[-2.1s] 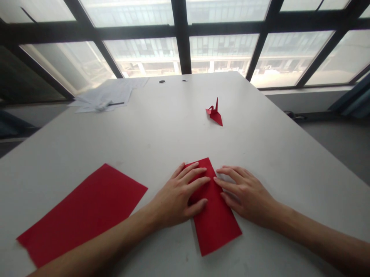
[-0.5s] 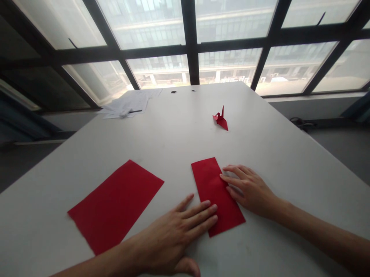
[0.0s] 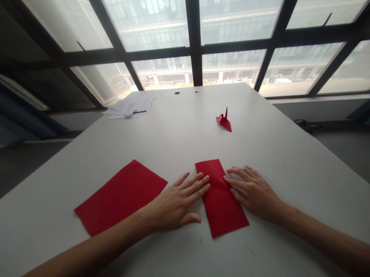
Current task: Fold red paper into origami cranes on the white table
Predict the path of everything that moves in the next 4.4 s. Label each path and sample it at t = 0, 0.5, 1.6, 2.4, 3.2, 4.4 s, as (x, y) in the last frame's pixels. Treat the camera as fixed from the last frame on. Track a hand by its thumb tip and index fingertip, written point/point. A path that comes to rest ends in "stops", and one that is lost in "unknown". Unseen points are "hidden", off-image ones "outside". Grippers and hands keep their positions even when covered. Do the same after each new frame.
left hand: (202, 223)/(212, 187) (202, 208)/(207, 175) (217, 218)/(222, 185) (211, 266)/(224, 209) (198, 185)/(199, 163) (220, 214)/(220, 191)
right hand: (235, 188)/(223, 180) (235, 189)/(223, 180) (232, 186)/(221, 173) (231, 187)/(220, 174) (231, 187)/(221, 174) (223, 188)/(215, 176)

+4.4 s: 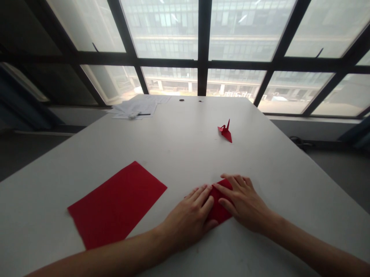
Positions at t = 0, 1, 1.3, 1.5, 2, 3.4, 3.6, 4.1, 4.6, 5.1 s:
folded red paper square: (219, 204) (219, 205) (216, 205) (216, 205) (218, 205) (215, 205) (215, 205) (217, 203) (213, 208) (214, 195)
left hand: (218, 223)/(218, 199) (223, 226)/(219, 198) (204, 231)/(203, 199) (183, 238)/(187, 205) (220, 222)/(219, 193) (203, 215)/(207, 191) (187, 221)/(192, 194) (183, 221)/(186, 195) (204, 195)/(206, 182) (212, 183)/(209, 186)
right hand: (221, 197)/(214, 184) (224, 196)/(214, 184) (224, 195)/(215, 185) (223, 195)/(214, 184) (224, 196)/(215, 185) (225, 193)/(216, 185) (226, 193)/(216, 185) (245, 175)/(234, 177) (226, 192)/(223, 178) (233, 174)/(235, 157)

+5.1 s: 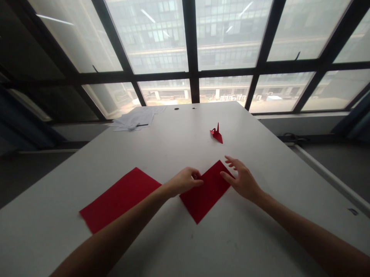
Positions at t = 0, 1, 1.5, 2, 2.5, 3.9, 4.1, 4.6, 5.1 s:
folded red paper square: (207, 191) (216, 181) (207, 164) (205, 172) (205, 174) (206, 175) (207, 173) stops
left hand: (205, 181)/(202, 183) (200, 159)/(210, 171) (203, 166)/(201, 161) (207, 170)/(204, 168) (207, 172)/(205, 169) (208, 171)/(205, 170) (202, 165)/(205, 167) (200, 162)/(202, 167) (197, 160)/(200, 165)
right hand: (223, 171)/(224, 156) (222, 167)/(219, 171) (214, 170)/(213, 170) (213, 174)/(211, 176) (214, 175)/(212, 178) (214, 174)/(213, 178) (215, 173)/(214, 178) stops

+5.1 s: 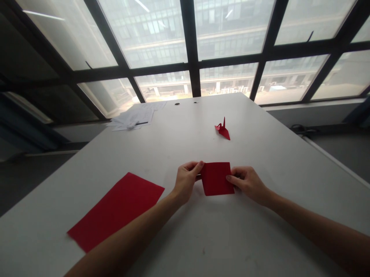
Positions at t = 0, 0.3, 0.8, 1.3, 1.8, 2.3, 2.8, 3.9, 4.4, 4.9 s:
folded red paper square: (217, 178) (219, 177) (220, 172) (222, 169) (224, 165) (225, 160) (230, 156) (228, 154) (227, 158) (221, 168)
large flat red paper sheet: (117, 210) (117, 210) (117, 210) (118, 225) (119, 225) (119, 224) (170, 232) (166, 234) stops
left hand: (203, 162)/(206, 167) (204, 162)/(210, 170) (211, 169)/(213, 177) (214, 173)/(215, 176) (215, 173)/(216, 177) (203, 160)/(207, 161) (187, 143)/(190, 142) (207, 153)/(209, 168) (213, 157)/(216, 169) (210, 154)/(212, 166)
right hand: (226, 177)/(226, 182) (227, 175)/(228, 180) (229, 170)/(230, 175) (230, 167)/(232, 173) (232, 165)/(234, 170) (233, 161)/(235, 165) (237, 158)/(239, 162) (236, 158)/(237, 162) (235, 159)/(236, 164) (229, 168)/(229, 172)

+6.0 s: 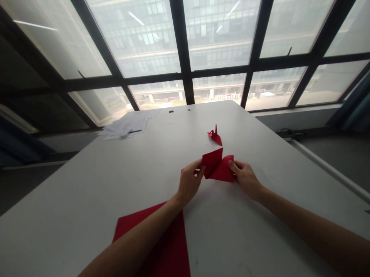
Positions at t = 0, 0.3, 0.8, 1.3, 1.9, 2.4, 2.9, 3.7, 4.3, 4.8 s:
folded red paper square: (218, 165) (206, 157) (217, 180) (218, 171) (220, 165) (222, 174) (221, 157) (231, 189) (229, 192) (228, 189)
left hand: (206, 166)/(208, 159) (194, 159)/(193, 155) (204, 164)/(203, 160) (211, 173)/(217, 159) (215, 178)/(216, 157) (217, 172)/(211, 151) (204, 166)/(208, 158) (217, 193)/(224, 171) (222, 194)/(226, 176) (221, 188)/(225, 181)
right hand: (228, 162)/(226, 168) (225, 163)/(226, 161) (221, 170)/(219, 169) (226, 166)/(224, 167) (226, 167)/(224, 161) (227, 167)/(224, 160) (244, 162)/(242, 157) (236, 194)/(229, 172) (235, 197)/(227, 174) (235, 189)/(229, 183)

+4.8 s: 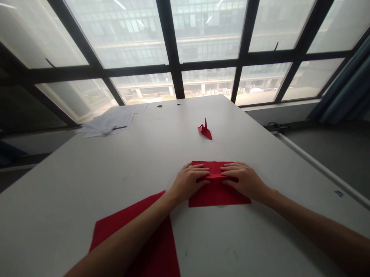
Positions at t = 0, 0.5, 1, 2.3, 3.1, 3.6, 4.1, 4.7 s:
folded red paper square: (217, 182) (220, 181) (226, 204) (209, 162) (212, 160) (215, 158) (219, 154) (221, 152)
left hand: (210, 182)/(214, 175) (208, 173)/(208, 171) (214, 186)/(218, 188) (203, 161)/(207, 160) (205, 162)/(210, 165) (208, 165)/(213, 172) (211, 170)/(213, 176) (211, 169)/(213, 176)
right hand: (224, 182)/(218, 176) (230, 173)/(225, 175) (228, 186)/(226, 185) (219, 171)/(211, 169) (221, 167)/(215, 168) (221, 164)/(217, 165) (224, 161)/(221, 161) (226, 159)/(223, 160)

